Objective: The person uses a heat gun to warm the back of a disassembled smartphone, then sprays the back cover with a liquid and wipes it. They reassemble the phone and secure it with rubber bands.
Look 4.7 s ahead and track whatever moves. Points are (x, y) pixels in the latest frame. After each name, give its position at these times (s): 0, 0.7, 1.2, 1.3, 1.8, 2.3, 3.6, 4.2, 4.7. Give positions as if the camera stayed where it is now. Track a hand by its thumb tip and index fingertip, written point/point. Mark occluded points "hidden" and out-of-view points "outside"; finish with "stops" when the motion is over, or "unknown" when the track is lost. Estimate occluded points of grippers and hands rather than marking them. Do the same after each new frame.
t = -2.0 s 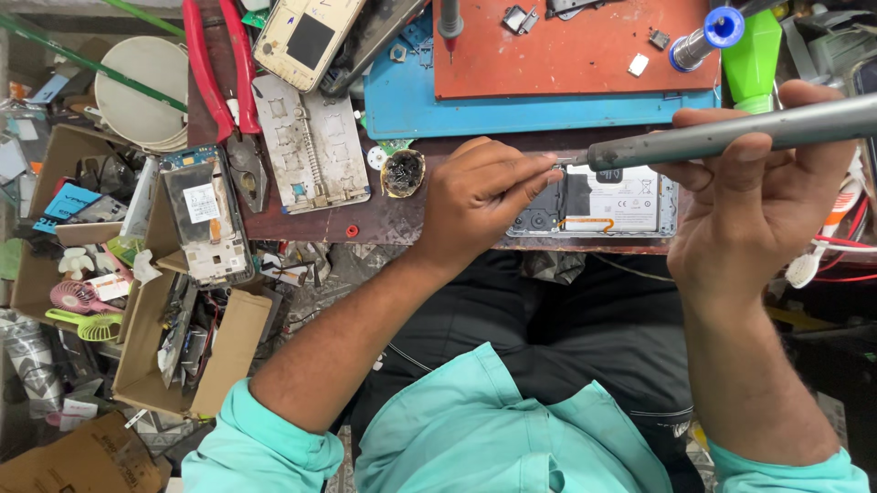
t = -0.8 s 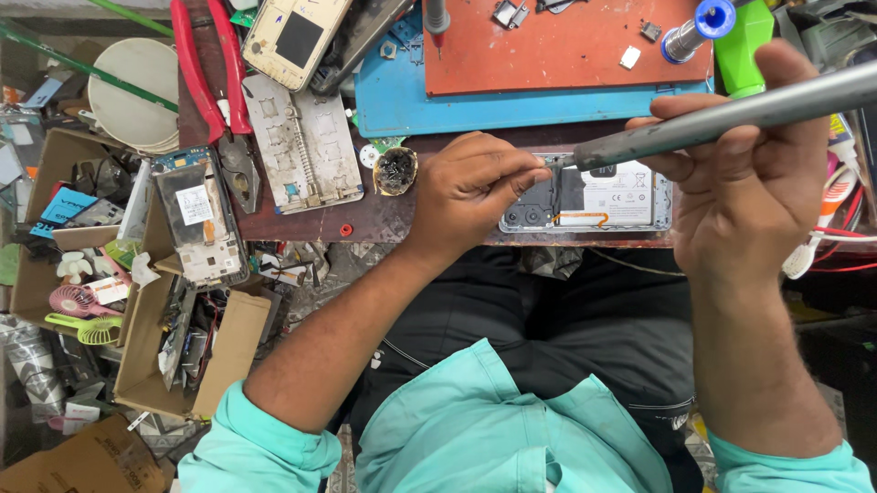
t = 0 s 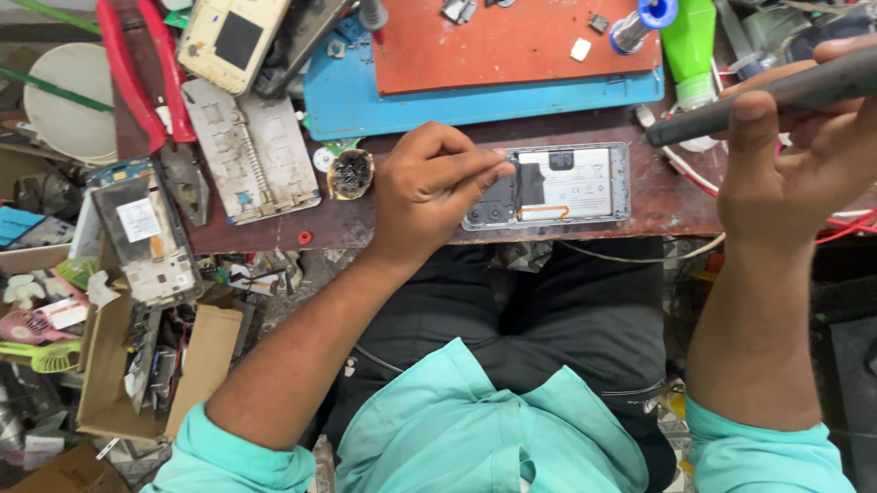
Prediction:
grey electric screwdriver: (774, 99) (774, 98) (742, 96) (743, 92) (731, 103) (779, 144) (741, 161) (737, 138) (772, 118)
left hand: (505, 175)/(500, 155) (505, 172)/(496, 156) (495, 178)/(488, 159) (506, 178)/(500, 159) (561, 193)/(542, 182) (558, 198)/(531, 188) (557, 191)/(540, 182) (546, 182)/(534, 171) (548, 182)/(528, 174)
right hand: (740, 108)/(818, 62) (720, 101)/(793, 68) (677, 110)/(712, 96) (677, 106)/(712, 94) (664, 108)/(699, 99) (738, 150)/(771, 114) (702, 182)/(739, 135) (733, 154)/(749, 110) (728, 135)/(794, 93)

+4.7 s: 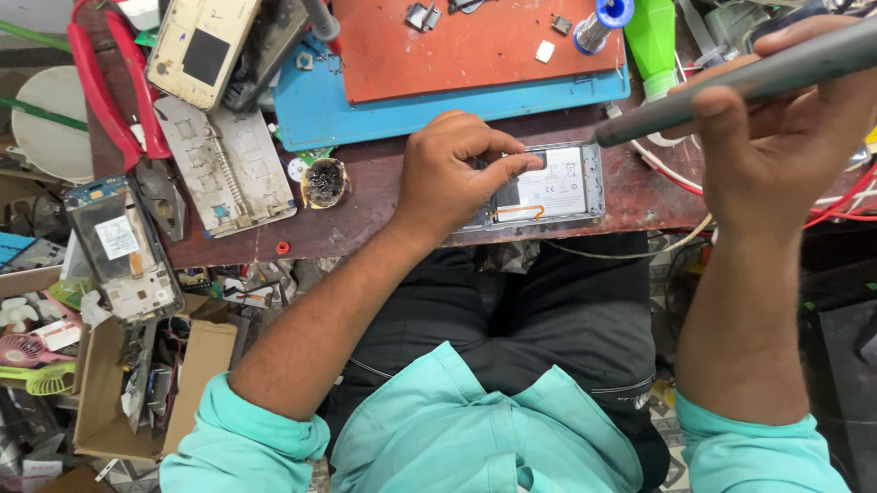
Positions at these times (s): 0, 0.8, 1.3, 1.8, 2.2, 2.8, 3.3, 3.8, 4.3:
grey electric screwdriver: (747, 85) (735, 84) (719, 107) (708, 97) (710, 102) (708, 139) (694, 162) (685, 175) (725, 73)
left hand: (536, 166)/(516, 160) (537, 167)/(515, 161) (538, 167)/(514, 162) (535, 159)/(528, 146) (539, 175)/(518, 171) (540, 179)/(514, 170) (541, 181)/(517, 170) (531, 176)/(516, 168) (553, 197)/(531, 107)
right hand: (706, 105)/(766, 60) (669, 118)/(728, 82) (644, 134)/(689, 111) (634, 123)/(662, 104) (637, 129)/(664, 110) (636, 150)/(690, 111) (637, 180)/(704, 128) (615, 193)/(666, 137) (782, 48)/(784, 34)

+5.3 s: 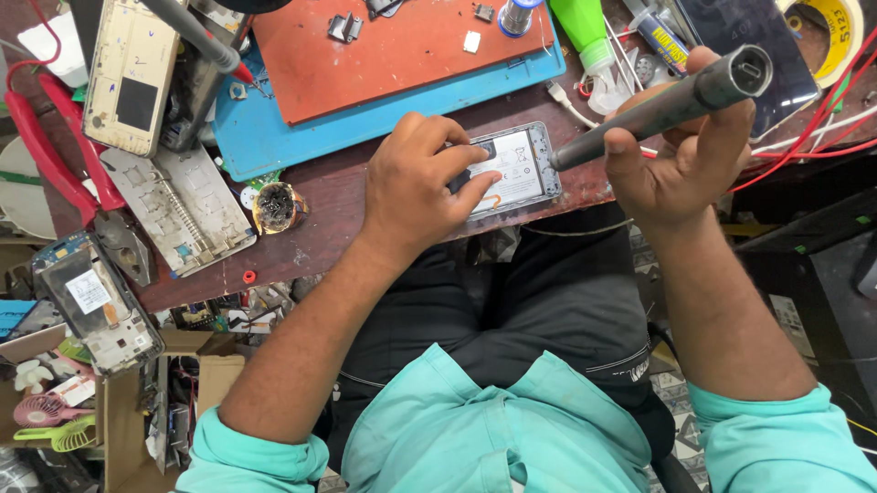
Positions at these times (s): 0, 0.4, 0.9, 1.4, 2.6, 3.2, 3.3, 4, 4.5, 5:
grey electric screwdriver: (658, 114) (664, 111) (657, 116) (630, 129) (673, 82) (647, 89) (640, 94) (639, 79) (692, 80) (683, 133)
left hand: (494, 177)/(480, 161) (495, 178)/(481, 162) (494, 175)/(480, 162) (495, 175)/(479, 162) (494, 174)/(478, 162) (484, 150)/(469, 122) (482, 148)/(473, 127) (466, 135)/(462, 124) (496, 197)/(465, 87) (472, 160)/(462, 110)
right hand: (610, 137)/(704, 52) (612, 136)/(711, 52) (607, 142)/(694, 64) (576, 157)/(615, 111) (644, 81)/(703, 54) (654, 91)/(689, 64) (642, 96)/(674, 70) (646, 67)/(654, 51) (658, 107)/(700, 57) (633, 148)/(676, 94)

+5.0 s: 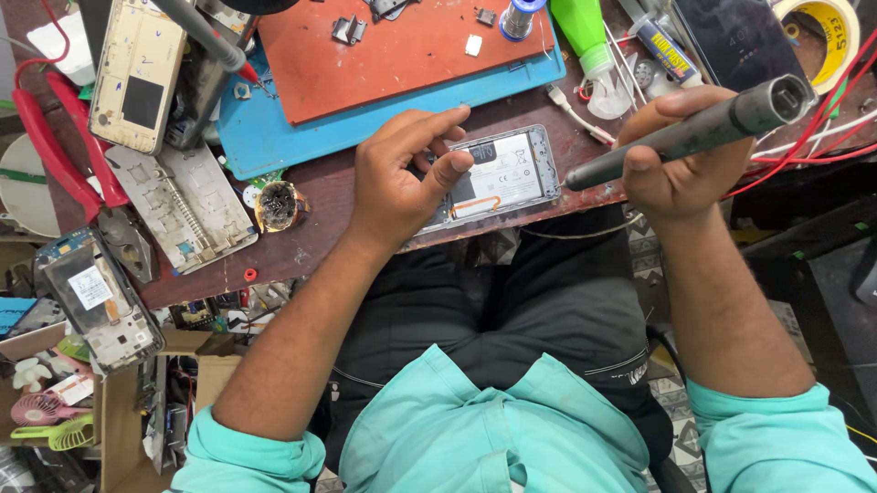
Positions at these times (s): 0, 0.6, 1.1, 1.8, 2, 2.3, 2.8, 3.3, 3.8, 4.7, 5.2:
grey electric screwdriver: (682, 138) (678, 137) (667, 146) (663, 134) (666, 133) (662, 137) (642, 105) (595, 64) (576, 77) stops
opened smartphone with exposed battery: (485, 177) (485, 177) (485, 177) (485, 177) (485, 177) (485, 177) (485, 177) (485, 177) (497, 178) (473, 166) (488, 152)
left hand: (474, 163)/(465, 113) (477, 165)/(470, 122) (479, 166)/(470, 124) (479, 160)/(471, 123) (479, 159)/(473, 121) (452, 145)/(465, 121) (319, 120)/(402, 128) (311, 122)/(368, 123) (473, 234)/(489, 125) (480, 206)/(483, 132) (482, 207)/(473, 136)
right hand: (633, 153)/(676, 101) (625, 153)/(667, 100) (613, 161)/(653, 108) (605, 153)/(636, 116) (609, 148)/(640, 114) (604, 156)/(633, 124) (610, 85)/(627, 50) (595, 72)/(595, 50) (500, 221)/(487, 150) (486, 198)/(467, 150) (488, 194)/(468, 140)

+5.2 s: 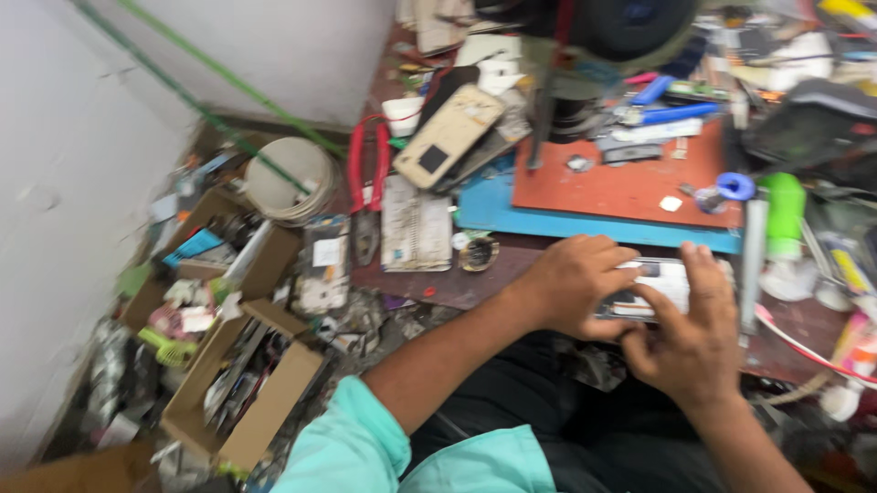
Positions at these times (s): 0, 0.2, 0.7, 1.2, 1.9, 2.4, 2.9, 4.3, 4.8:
opened smartphone with exposed battery: (650, 289) (638, 294) (646, 292) (661, 290) (691, 296) stops
dark grey phone back cover: hidden hidden hidden hidden hidden hidden hidden (645, 381) (687, 454)
flat white strip: (658, 131) (658, 131) (658, 131) (658, 131) (658, 131) (659, 131) (691, 151) (658, 152) (658, 152)
left hand: (628, 330)/(646, 272) (625, 331)/(648, 272) (628, 327)/(655, 258) (643, 230)/(629, 229) (619, 154)/(617, 151) (622, 163)/(617, 163) (647, 181)/(649, 175) (553, 295)/(713, 265) (695, 447)/(784, 422)
right hand: (636, 322)/(641, 273) (638, 325)/(661, 263) (638, 324)/(662, 273) (640, 319)/(651, 271) (638, 317)/(646, 271) (639, 319)/(645, 274) (639, 321)/(645, 276) outside (731, 473)/(782, 438)

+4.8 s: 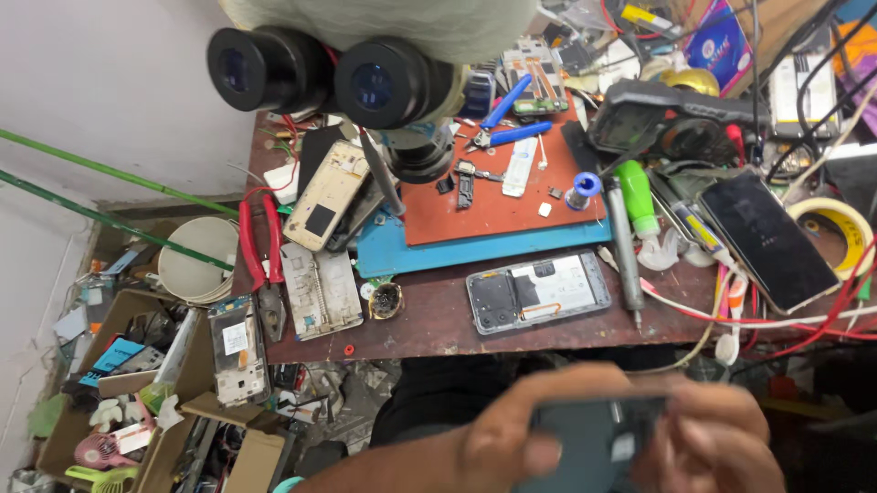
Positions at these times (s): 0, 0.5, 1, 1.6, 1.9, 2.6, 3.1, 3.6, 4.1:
dark grey phone back cover: (592, 449) (550, 362) (528, 334) (527, 352) (558, 341) (513, 335) (528, 344) (430, 276) (409, 266)
white tissue: hidden hidden hidden (609, 335) (612, 337) (585, 310) (596, 301) (549, 300) (489, 307)
left hand: (574, 449)/(644, 399) (543, 302)/(587, 293) (505, 261)/(561, 271) (465, 275)/(576, 301) (526, 360)/(591, 292) (453, 312)/(543, 262) (484, 346)/(551, 270) (391, 243)/(453, 203) (354, 232)/(437, 216)
right hand: (646, 449)/(673, 403) (657, 141)/(670, 125) outside (627, 329)/(641, 299) (600, 333)/(613, 313) (574, 338)/(568, 313) (556, 335)/(555, 303) (567, 295)/(559, 275) (497, 350)/(492, 327)

